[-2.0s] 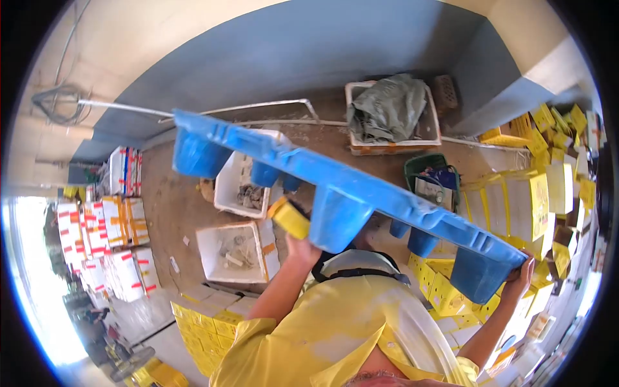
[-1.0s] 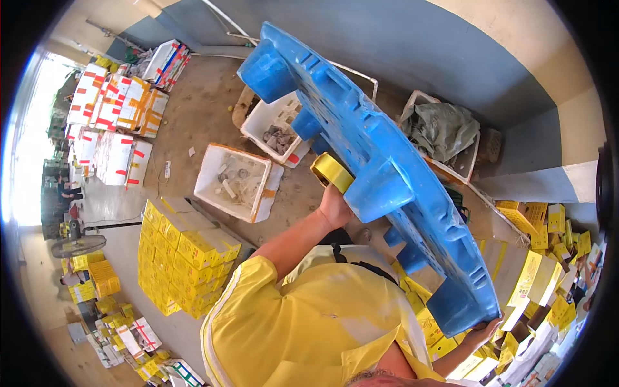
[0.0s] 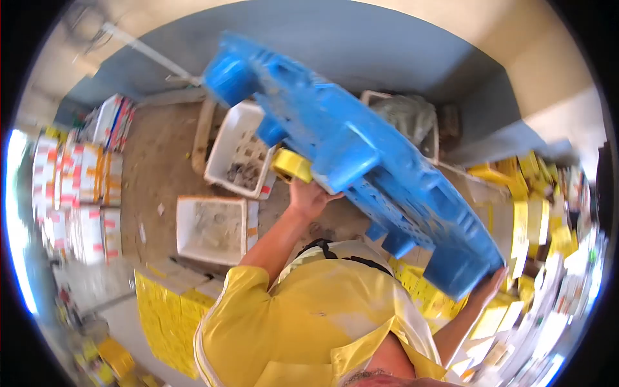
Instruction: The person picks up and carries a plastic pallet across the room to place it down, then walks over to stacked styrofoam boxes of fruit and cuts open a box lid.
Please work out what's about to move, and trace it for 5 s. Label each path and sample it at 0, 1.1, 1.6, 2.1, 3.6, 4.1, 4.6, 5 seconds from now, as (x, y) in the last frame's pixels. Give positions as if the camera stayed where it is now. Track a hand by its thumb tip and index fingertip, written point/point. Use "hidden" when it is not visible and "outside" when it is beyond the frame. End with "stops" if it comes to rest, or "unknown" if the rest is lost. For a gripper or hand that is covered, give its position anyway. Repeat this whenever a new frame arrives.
blue plastic pallet: (346, 174) (390, 136) (390, 126) (385, 126) (385, 126) (385, 126) hidden hidden
yellow tape dispenser: (292, 165) (369, 110) (381, 96) (299, 203) (261, 371) (264, 386) outside outside
curved knife: hidden hidden hidden hidden hidden (193, 347) (193, 372) (198, 385)
left hand: (304, 167)/(327, 160) (381, 109)/(391, 109) (391, 98)/(399, 98) (301, 205)/(306, 209) (262, 370)/(268, 368) (265, 386)/(270, 383) outside outside
right hand: (504, 267)/(502, 260) (524, 177)/(518, 175) (511, 150)/(509, 152) (524, 156)/(526, 158) (177, 304)/(173, 303) (179, 345)/(180, 343) (183, 377)/(184, 374) (183, 357)/(183, 355)

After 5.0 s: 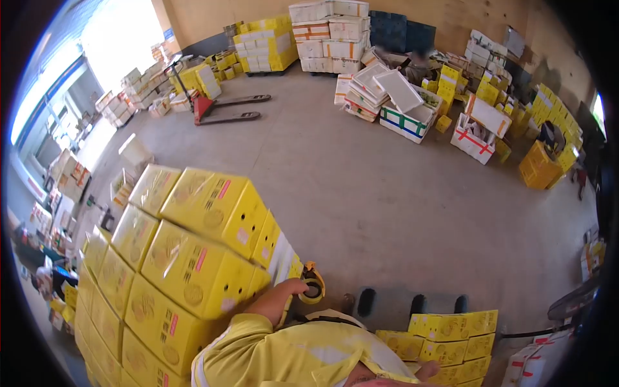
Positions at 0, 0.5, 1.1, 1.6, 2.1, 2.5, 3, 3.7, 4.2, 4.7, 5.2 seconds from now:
yellow tape dispenser: (310, 285) (319, 239) (336, 168) (341, 140) (333, 125) (343, 97) (348, 93) (349, 75) (351, 88) (357, 86) (358, 87)
curved knife: (420, 328) (430, 258) (426, 214) (423, 164) (413, 122) (410, 114) (415, 97) (400, 88) (406, 86) (409, 88) (411, 89)
left hand: (309, 291)/(301, 293) (317, 242)/(311, 249) (334, 170)/(328, 175) (340, 141)/(336, 145) (333, 124)/(331, 129) (342, 96)/(338, 100) (349, 92)/(345, 95) (348, 74)/(345, 77) (351, 86)/(349, 89) (358, 85)/(357, 88) (359, 86)/(357, 89)
right hand: (431, 356)/(431, 359) (439, 258)/(436, 258) (433, 224)/(428, 221) (431, 169)/(428, 168) (415, 121)/(412, 123) (412, 114)/(410, 115) (415, 96)/(416, 98) (401, 88)/(402, 90) (408, 86)/(409, 89) (411, 88)/(413, 91) (413, 89)/(415, 92)

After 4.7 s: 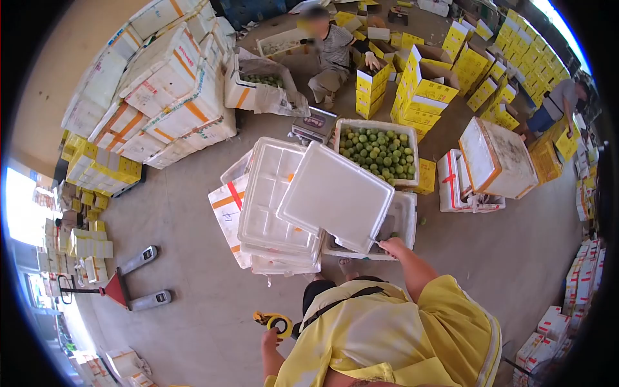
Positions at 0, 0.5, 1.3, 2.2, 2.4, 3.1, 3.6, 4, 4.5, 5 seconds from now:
yellow tape dispenser: (276, 324) (278, 323) (283, 329) (284, 332) (285, 331) (285, 331) (285, 330) (286, 330) (289, 328) (283, 322)
left hand: (277, 330)/(279, 332) (279, 328)/(280, 331) (292, 339)/(289, 336) (303, 347)/(290, 336) (300, 345)/(290, 335) (299, 346)/(291, 335) (293, 339)/(293, 339) (299, 341)/(292, 337) (302, 336)/(297, 331) (321, 282)/(320, 280)

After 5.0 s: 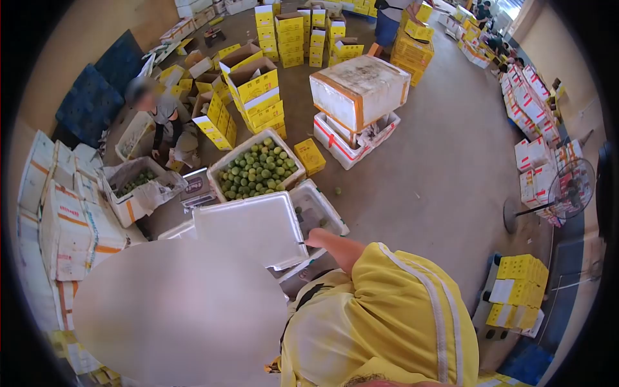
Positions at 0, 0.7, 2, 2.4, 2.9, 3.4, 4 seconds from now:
yellow tape dispenser: (274, 367) (285, 362) outside (317, 376) (273, 349) (318, 375) (299, 371)
curved knife: (302, 242) (315, 240) hidden (257, 250) (341, 216) (292, 236) (281, 246)
left hand: (272, 319)/(274, 316) (291, 365)/(298, 366) outside (321, 377)/(326, 373) (278, 355)/(282, 358) (321, 371)/(318, 371) (304, 371)/(309, 371)
right hand: (306, 242)/(313, 241) (312, 244)/(318, 240) (247, 280)/(251, 274) (266, 251)/(272, 242) (344, 224)/(352, 221) (298, 240)/(302, 235) (291, 248)/(294, 242)

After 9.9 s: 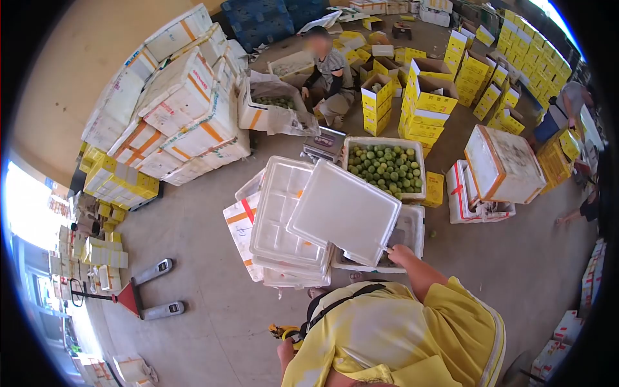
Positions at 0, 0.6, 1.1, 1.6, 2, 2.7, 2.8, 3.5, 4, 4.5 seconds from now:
yellow tape dispenser: (288, 335) (289, 335) (289, 336) (290, 336) (287, 339) (282, 315) (286, 293) (340, 253) (330, 258) (431, 250)
curved knife: (386, 249) (384, 249) (386, 250) (385, 250) (387, 242) (400, 234) (395, 225) (368, 220) (355, 223) (428, 228)
left hand: (294, 339)/(292, 340) (295, 340)/(296, 342) (296, 343)/(295, 344) (298, 341)/(296, 343) (295, 346)/(296, 346) (283, 322)/(284, 322) (286, 302)/(287, 301) (335, 258)/(333, 259) (315, 272)/(316, 275) (283, 311)/(278, 311)
right hand: (390, 255)/(394, 256) (388, 252)/(394, 257) (392, 251)/(398, 255) (392, 252)/(398, 251) (395, 247)/(399, 250) (398, 245)/(405, 243) (392, 240)/(395, 240) (361, 235)/(346, 238) (347, 247)/(341, 242) (427, 245)/(430, 244)

